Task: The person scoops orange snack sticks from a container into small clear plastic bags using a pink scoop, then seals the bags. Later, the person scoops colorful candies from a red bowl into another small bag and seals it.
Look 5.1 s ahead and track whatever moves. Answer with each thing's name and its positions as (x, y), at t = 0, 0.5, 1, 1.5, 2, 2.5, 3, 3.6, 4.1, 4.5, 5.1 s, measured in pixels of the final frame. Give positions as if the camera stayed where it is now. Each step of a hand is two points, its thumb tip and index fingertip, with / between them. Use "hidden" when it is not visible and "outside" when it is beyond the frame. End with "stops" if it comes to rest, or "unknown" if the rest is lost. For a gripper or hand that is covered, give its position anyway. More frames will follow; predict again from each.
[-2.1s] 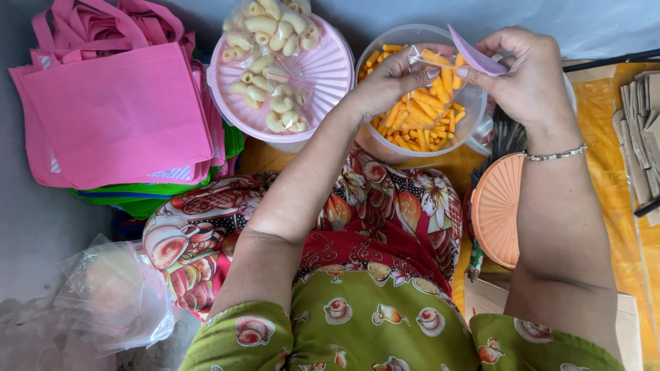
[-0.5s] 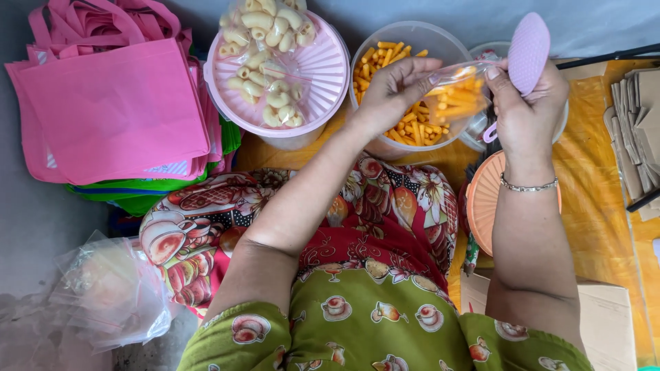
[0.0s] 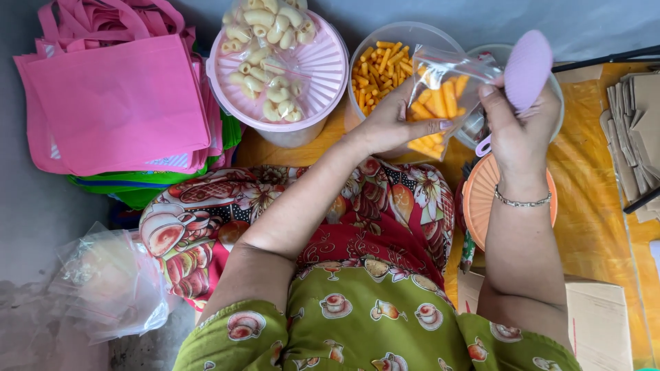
lilac plastic scoop: (522, 82) (552, 167) (544, 235) (538, 307) (562, 232) (486, 218) (404, 224) (365, 161) (369, 71) (381, 75) (403, 97)
clear bag of orange snack sticks: (441, 101) (444, 132) (447, 189) (446, 218) (433, 191) (395, 189) (312, 171) (278, 159) (278, 154) (314, 156) (413, 80)
orange ribbed lid: (507, 202) (507, 202) (507, 202) (507, 202) (507, 202) (522, 199) (440, 101) (407, 84) stops
left hand: (448, 125)/(447, 89) (456, 155)/(454, 126) (468, 195)/(474, 169) (470, 224)/(484, 191) (437, 206)/(443, 171) (402, 202)/(402, 163) (322, 176)/(310, 144) (288, 162)/(276, 135) (288, 157)/(277, 132) (321, 166)/(312, 141) (417, 107)/(411, 62)
right hand: (489, 85)/(495, 87) (464, 118)/(474, 117) (458, 160)/(470, 156) (466, 200)/(472, 198) (524, 180)/(534, 190) (488, 197)/(493, 199) (441, 177)/(433, 160) (415, 143)/(402, 129) (426, 56)/(416, 55) (429, 79)/(421, 79) (459, 58)/(453, 41)

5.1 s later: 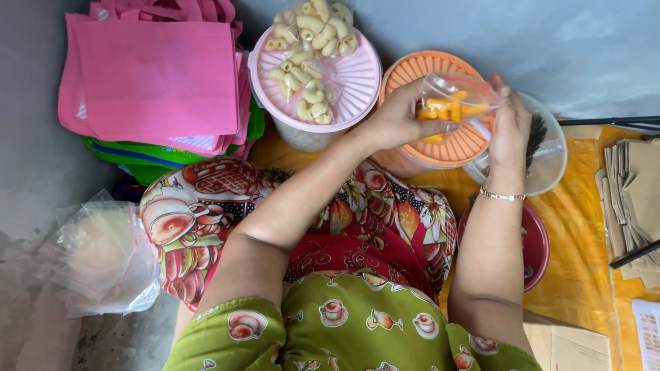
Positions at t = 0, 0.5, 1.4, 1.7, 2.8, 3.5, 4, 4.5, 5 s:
clear bag of orange snack sticks: (452, 105) (447, 116) (443, 123) (443, 124) (441, 119) (440, 113) (437, 118) (435, 122) (437, 127)
left hand: (456, 130)/(457, 88) (457, 117)/(455, 89) (455, 114)/(453, 99) (455, 113)/(456, 104) (443, 105)/(440, 101) (443, 98)/(442, 97) (444, 99)/(443, 102) (440, 104)/(439, 107) (443, 120)/(442, 115)
right hand: (496, 93)/(491, 77) (478, 112)/(481, 91) (472, 115)/(474, 110) (468, 119)/(474, 116) (475, 118)/(478, 121) (479, 113)/(484, 111) (466, 111)/(471, 106) (454, 116)/(461, 110) (450, 119)/(452, 123)

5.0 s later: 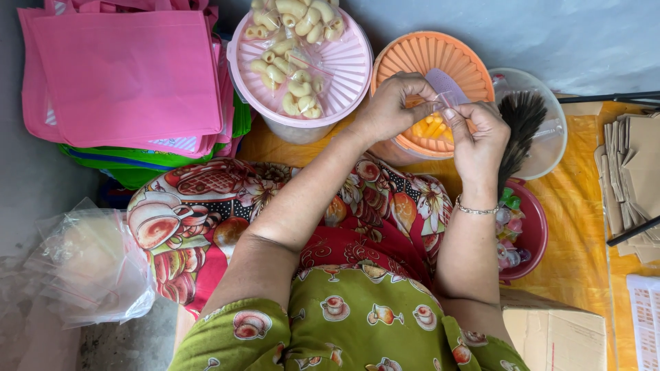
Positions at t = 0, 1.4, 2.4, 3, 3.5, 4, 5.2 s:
left hand: (440, 110)/(439, 105) (440, 113)/(437, 109) (441, 113)/(438, 112) (447, 118)/(446, 113) (435, 100)/(432, 105) (432, 96)/(428, 102) (431, 94)/(425, 98)
right hand: (447, 110)/(449, 114) (441, 117)/(448, 118) (443, 117)/(443, 117) (447, 119)/(445, 122) (450, 123)/(454, 131) (459, 134)/(462, 148) (456, 120)/(460, 125)

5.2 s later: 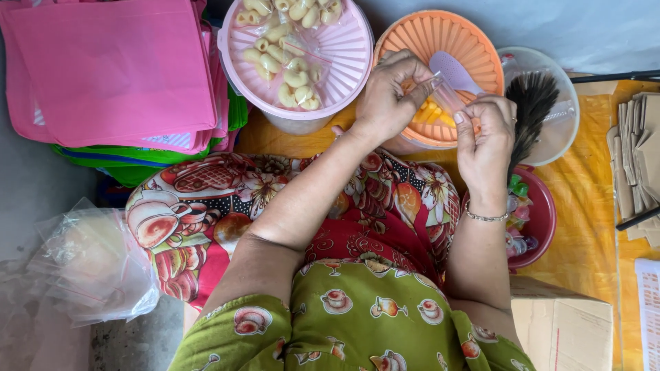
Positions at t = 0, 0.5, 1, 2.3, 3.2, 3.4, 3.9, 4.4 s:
clear bag of orange snack sticks: (437, 103) (437, 79) (439, 126) (425, 141) (407, 96) (390, 76) (351, 40) (341, 49)
left hand: (434, 84)/(428, 88) (424, 49)/(420, 57) (432, 85)/(429, 93) (446, 143)/(440, 120) (333, 172)/(331, 157) (331, 187)/(329, 175) (328, 178)/(325, 169) (327, 173)/(323, 168)
right hand: (461, 111)/(465, 115) (486, 133)/(493, 134) (451, 150)/(452, 147) (428, 169)/(429, 163) (410, 126)/(418, 108) (396, 103)/(403, 92) (357, 58)/(365, 55) (369, 79)/(376, 66)

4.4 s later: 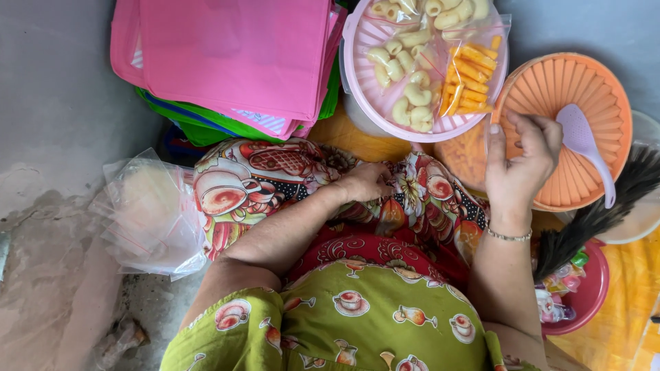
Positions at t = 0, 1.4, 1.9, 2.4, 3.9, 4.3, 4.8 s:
empty clear zip bag: hidden hidden hidden hidden (322, 231) (290, 201) (268, 195)
left hand: (395, 191)/(390, 182) (151, 216)/(142, 229) (124, 208)/(111, 209) (134, 205)/(117, 220) (299, 229)/(322, 207) (247, 210)/(245, 216) (133, 218)/(128, 211)
right hand: (499, 125)/(511, 113) (457, 202)/(457, 197) (456, 204)/(457, 200) (455, 202)/(457, 198) (390, 247)/(354, 195) (321, 185)/(320, 186) (297, 187)/(298, 189)

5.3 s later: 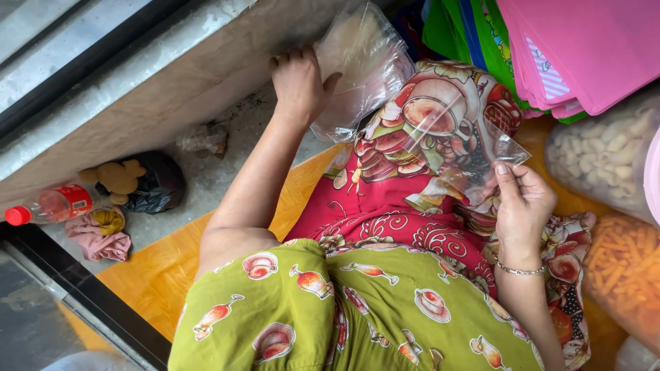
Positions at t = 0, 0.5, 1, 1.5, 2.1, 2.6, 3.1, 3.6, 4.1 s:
empty clear zip bag: (466, 150) (472, 155) (476, 158) (483, 157) (426, 133) hidden hidden hidden hidden
empty clear zip bag: hidden hidden hidden hidden (359, 109) (534, 174) (626, 309) outside outside
left hand: (336, 67)/(307, 55) (336, 85)/(305, 55) (359, 135)/(346, 139) (356, 169)/(345, 150) (340, 134)/(375, 70) (498, 176)/(542, 128) (606, 325)/(631, 309) outside/(629, 366) outside
right hand: (500, 165)/(497, 166) (503, 170)/(500, 171) (505, 175)/(501, 177) (514, 176)/(513, 178) (450, 137)/(457, 111) (548, 197)/(531, 191) (641, 311)/(646, 325) outside outside

